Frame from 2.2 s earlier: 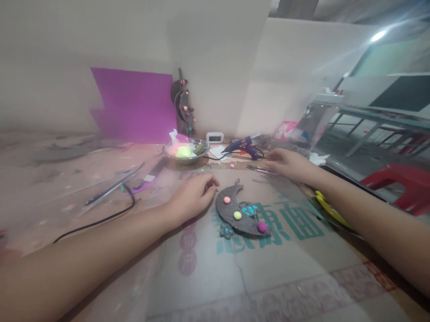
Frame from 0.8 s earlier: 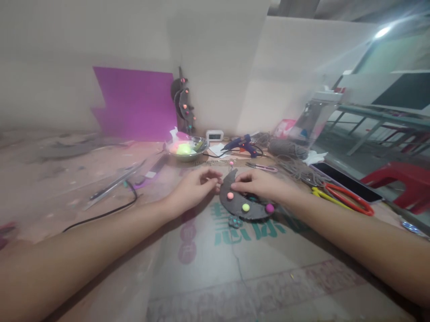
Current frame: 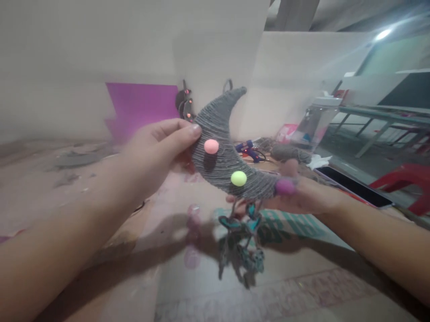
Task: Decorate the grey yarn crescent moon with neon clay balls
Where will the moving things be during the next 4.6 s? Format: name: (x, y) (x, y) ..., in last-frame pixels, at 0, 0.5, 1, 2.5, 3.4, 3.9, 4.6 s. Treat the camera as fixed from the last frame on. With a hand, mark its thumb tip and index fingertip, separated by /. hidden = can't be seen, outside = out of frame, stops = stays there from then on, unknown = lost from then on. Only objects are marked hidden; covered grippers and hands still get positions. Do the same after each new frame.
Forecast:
grey yarn crescent moon with hanging charms: (222, 164) (226, 193) (227, 194) (227, 196) (230, 201) (232, 204) (235, 204)
dark blue hot glue gun: (249, 148) (249, 148) (249, 148) (249, 148) (259, 154) (267, 158) (257, 175)
left hand: (197, 126)/(199, 143) (217, 180)/(215, 183) (217, 190)/(220, 172) (216, 192)/(221, 177) (221, 197)/(225, 178) (224, 201)/(227, 181) (226, 204)/(226, 188)

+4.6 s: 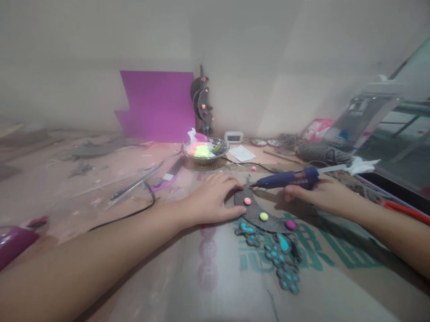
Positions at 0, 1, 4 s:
right hand: (282, 187)/(289, 200) (277, 189)/(277, 192) unknown

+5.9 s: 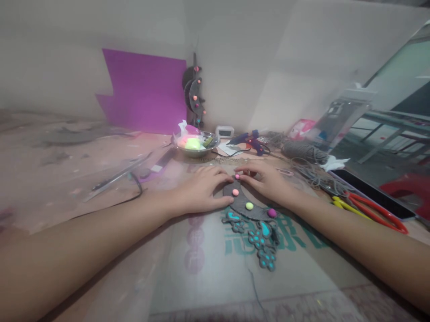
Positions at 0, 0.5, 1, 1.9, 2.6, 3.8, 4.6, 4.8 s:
grey yarn crescent moon with hanging charms: (242, 201) (242, 201) (242, 201) (242, 202) (243, 201) (241, 198) (243, 214) (244, 213)
small neon pink clay ball: (237, 176) (238, 178) (239, 177) (239, 177) (241, 173) (242, 167) (233, 181) (233, 180)
left hand: (233, 199)/(235, 184) (232, 201)/(235, 184) (234, 200)/(237, 179) (236, 203)/(237, 178) (237, 199)/(241, 174) (230, 177)/(229, 168) (235, 182)/(236, 181) (235, 179)/(236, 168)
right hand: (239, 176)/(235, 174) (240, 176)/(235, 178) (246, 175)/(244, 176) (247, 176)/(245, 178) (247, 172)/(246, 173) (240, 179)/(244, 189) (235, 194)/(242, 203) (234, 194)/(242, 203)

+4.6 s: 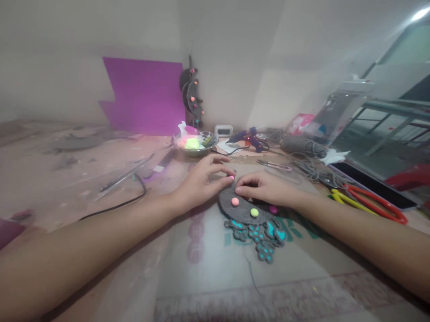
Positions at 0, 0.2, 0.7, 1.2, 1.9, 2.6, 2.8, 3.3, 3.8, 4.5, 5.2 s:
grey yarn crescent moon with hanging charms: (242, 208) (242, 207) (241, 202) (237, 199) (238, 199) (233, 192) (233, 192) (233, 194) (232, 193) (231, 194) (232, 199)
small neon pink clay ball: (232, 178) (232, 177) (235, 171) (233, 169) (233, 169) (228, 160) (228, 160) (230, 162) (229, 161) (230, 162) (234, 167)
small metal thread snips: (275, 165) (275, 165) (275, 165) (275, 165) (275, 165) (275, 165) (271, 162) (287, 135) (254, 140) (253, 141) (255, 149)
left hand: (233, 179)/(234, 177) (232, 176)/(233, 166) (229, 174)/(226, 158) (232, 178)/(227, 186) (232, 179)/(225, 187) (230, 168)/(223, 179) (231, 168)/(222, 179) (230, 169)/(220, 179) (230, 168)/(220, 179) (231, 167)/(220, 179) (232, 172)/(226, 184)
right hand: (233, 190)/(240, 199) (232, 190)/(240, 198) (234, 184)/(241, 193) (240, 169)/(241, 185) (238, 169)/(241, 174) (272, 161)/(269, 159) (272, 166)/(268, 166) (281, 141)/(278, 144) (259, 155)/(248, 149) (262, 156)/(251, 147) (259, 156)/(246, 157)

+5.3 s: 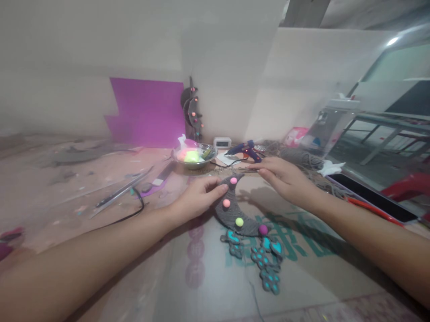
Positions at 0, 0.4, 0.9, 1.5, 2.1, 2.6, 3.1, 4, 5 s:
small metal thread snips: (252, 170) (254, 167) (251, 172) (251, 172) (255, 174) (250, 176) (248, 176) (248, 180) (251, 170)
right hand: (259, 169)/(246, 169) (264, 167)/(253, 163) (260, 171)/(247, 168) (259, 171)/(246, 169) (262, 175)/(251, 167) (259, 175)/(248, 168) (257, 177)/(246, 169) (256, 179)/(247, 172) (261, 173)/(249, 166)

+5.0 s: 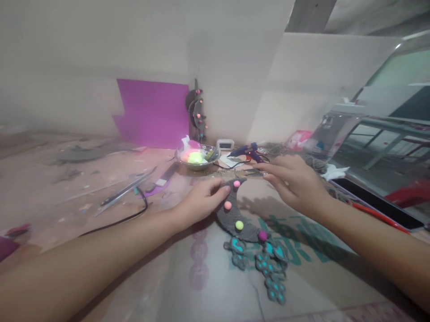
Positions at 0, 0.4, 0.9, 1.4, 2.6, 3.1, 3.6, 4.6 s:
grey yarn crescent moon with hanging charms: (232, 217) (234, 219) (235, 221) (236, 221) (233, 208) (226, 194) (227, 184) (227, 177)
small neon pink clay ball: (236, 183) (239, 188) (241, 190) (241, 191) (233, 176) (222, 164) (222, 158) (221, 155)
small metal thread snips: (256, 173) (251, 181) (248, 184) (247, 185) (248, 181) (248, 181) hidden hidden
left hand: (233, 188)/(228, 199) (233, 192)/(230, 202) (233, 194)/(231, 205) (234, 195)/(230, 205) (228, 181)/(225, 192) (220, 171)/(216, 181) (218, 167)/(215, 177) (224, 174)/(219, 170)
right hand: (265, 176)/(253, 169) (260, 180)/(249, 176) (257, 183)/(247, 179) (255, 184)/(245, 181) (252, 184)/(245, 177) (257, 181)/(244, 187) (245, 194)/(246, 187) (255, 176)/(246, 177)

